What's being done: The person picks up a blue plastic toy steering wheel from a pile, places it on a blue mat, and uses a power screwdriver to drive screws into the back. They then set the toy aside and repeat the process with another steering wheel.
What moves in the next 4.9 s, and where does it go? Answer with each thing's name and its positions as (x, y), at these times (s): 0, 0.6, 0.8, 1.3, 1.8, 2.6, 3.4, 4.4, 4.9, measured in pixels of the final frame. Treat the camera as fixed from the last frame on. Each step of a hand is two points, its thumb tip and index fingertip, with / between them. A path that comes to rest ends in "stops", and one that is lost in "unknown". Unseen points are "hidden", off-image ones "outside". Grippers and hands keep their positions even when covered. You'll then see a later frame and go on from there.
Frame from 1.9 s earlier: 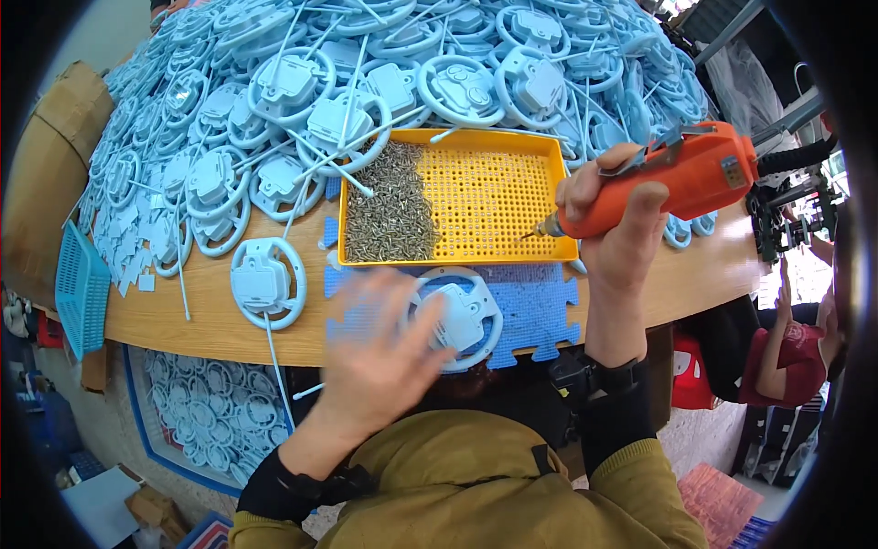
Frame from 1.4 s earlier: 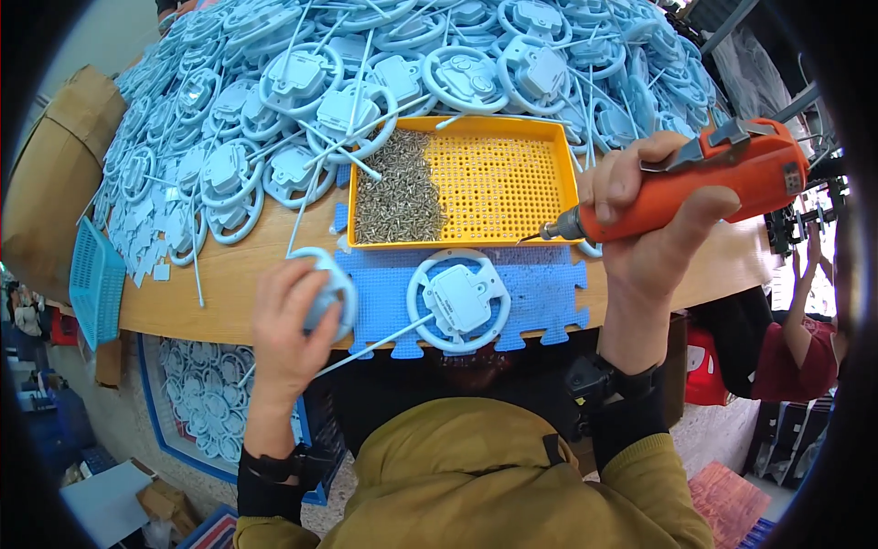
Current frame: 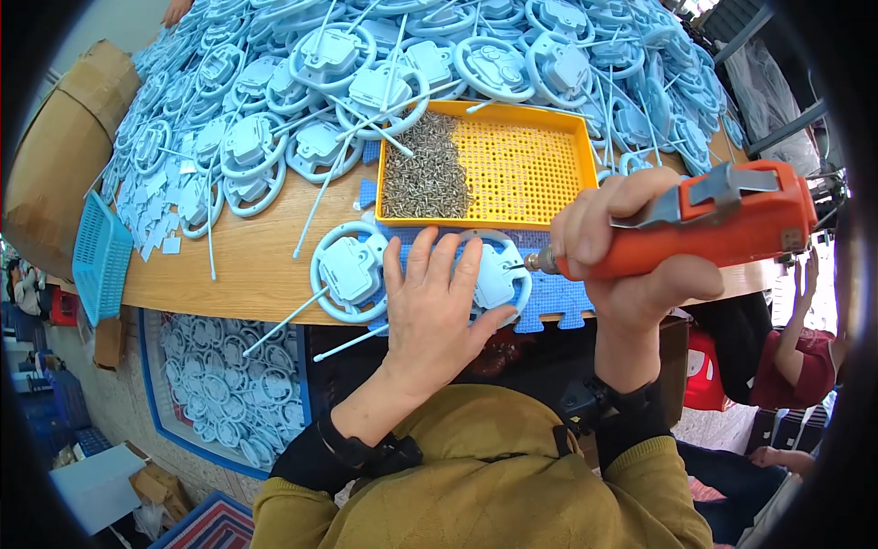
orange power screwdriver: (686, 226) (653, 202) (663, 201) (657, 139) (646, 132) (648, 133) (685, 188) (725, 195) (656, 124)
blue toy steering wheel: (483, 277) (484, 273) (472, 292) hidden hidden hidden hidden hidden hidden
blue toy steering wheel: (354, 272) (354, 272) (354, 272) (354, 272) (405, 284) (473, 279) (477, 278) (309, 359) hidden
left hand: (501, 310)/(481, 247) (503, 304)/(480, 246) (482, 334)/(463, 271) (343, 417)/(332, 370) (418, 313)/(388, 250) (493, 312)/(477, 244) (499, 303)/(478, 244) (311, 378)/(283, 331) (336, 276)/(323, 223)
right hand: (730, 309)/(618, 197) (656, 267)/(567, 197) (731, 273)/(619, 186) (688, 168)/(601, 120) (672, 158)/(599, 124) (636, 143)/(591, 125) (729, 229)/(624, 152) (707, 237)/(635, 166) (614, 148)/(614, 110)

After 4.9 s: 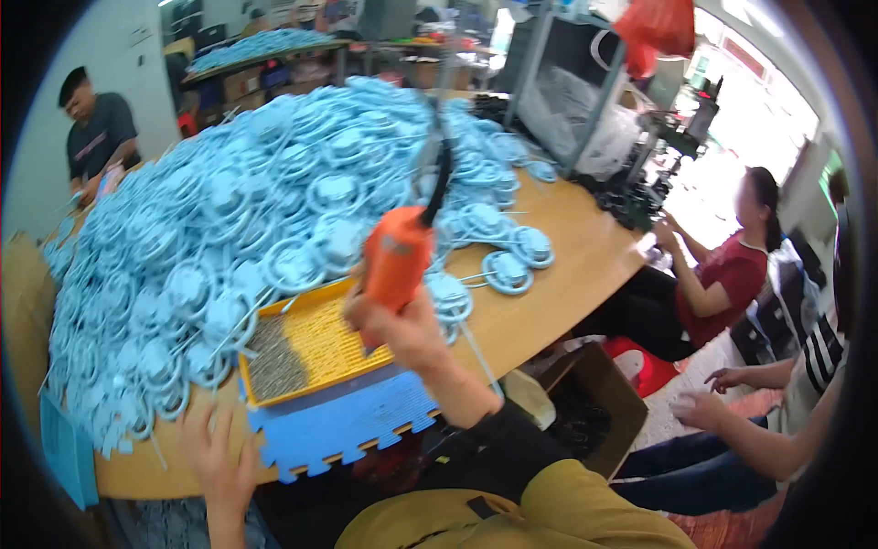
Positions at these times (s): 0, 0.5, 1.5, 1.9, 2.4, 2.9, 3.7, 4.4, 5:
orange power screwdriver: (394, 268) (440, 254) (383, 270) (382, 268) (395, 275) (373, 347) (400, 255) (389, 252) (403, 236)
blue toy steering wheel: (228, 318) (235, 306) (321, 421) (334, 416) (340, 417) (342, 416) hidden hidden hidden
blue toy steering wheel: (292, 266) (292, 266) (292, 266) (292, 266) (292, 266) (292, 266) (292, 266) (297, 254) (325, 422)
left hand: (249, 439)/(227, 405) (264, 324)/(239, 278) (355, 461)/(355, 412) (353, 439)/(320, 401) (364, 433)/(329, 396) (368, 430)/(332, 396) (233, 438)/(202, 396) (263, 284)/(279, 252) (291, 436)/(284, 409)
right hand: (361, 307)/(365, 273) (403, 266)/(404, 254) (353, 282)/(354, 281) (354, 278)/(355, 278) (383, 281)/(365, 267) (347, 380)/(345, 353) (375, 259)/(370, 255) (351, 269)/(351, 266) (357, 266)/(350, 254)

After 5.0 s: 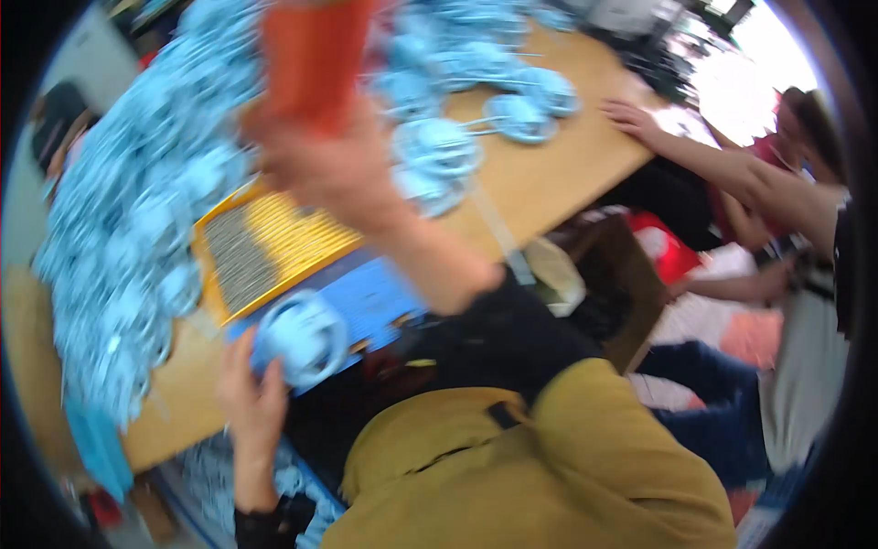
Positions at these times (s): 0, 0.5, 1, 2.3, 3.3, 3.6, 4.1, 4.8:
orange power screwdriver: (316, 62) (241, 259) (217, 284) (300, 91) (293, 286) (269, 302) (310, 177) (316, 103)
blue toy steering wheel: (154, 229) (154, 229) (154, 229) (154, 230) (318, 333) (318, 333) (259, 375) hidden
left hand: (269, 364)/(254, 334) (335, 350)/(291, 315) (338, 345)/(292, 311) (168, 245)/(153, 207) (358, 338)/(301, 319) (359, 337)/(305, 324) (273, 391)/(228, 363) (224, 407)/(180, 400)
right hand: (244, 123)/(247, 113) (261, 300)/(254, 251) (235, 338)/(253, 286) (274, 114)/(285, 112) (313, 314)/(290, 253) (276, 341)/(286, 271) (261, 273)/(269, 239) (282, 176)/(309, 109)

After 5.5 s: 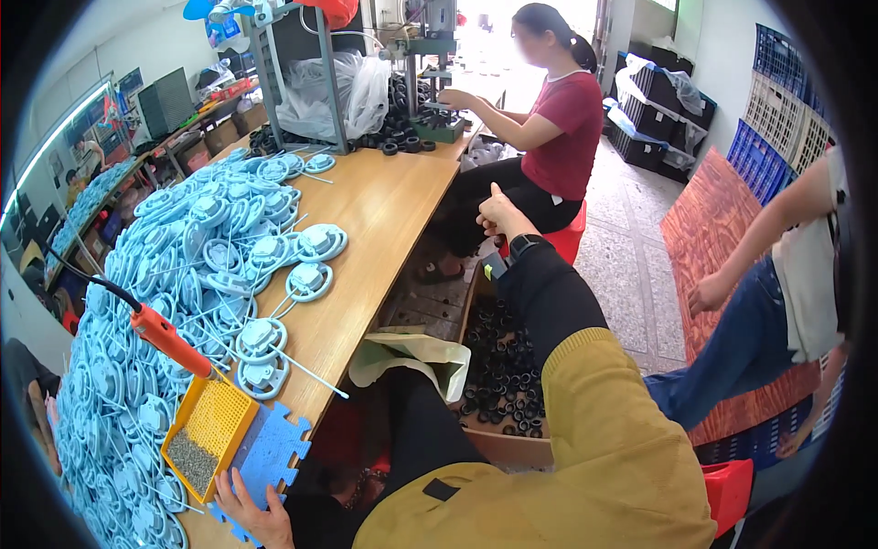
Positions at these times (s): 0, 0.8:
left hand: (269, 486)/(233, 469) (274, 484)/(251, 470)
right hand: (485, 210)/(496, 186) (317, 272)/(318, 261)

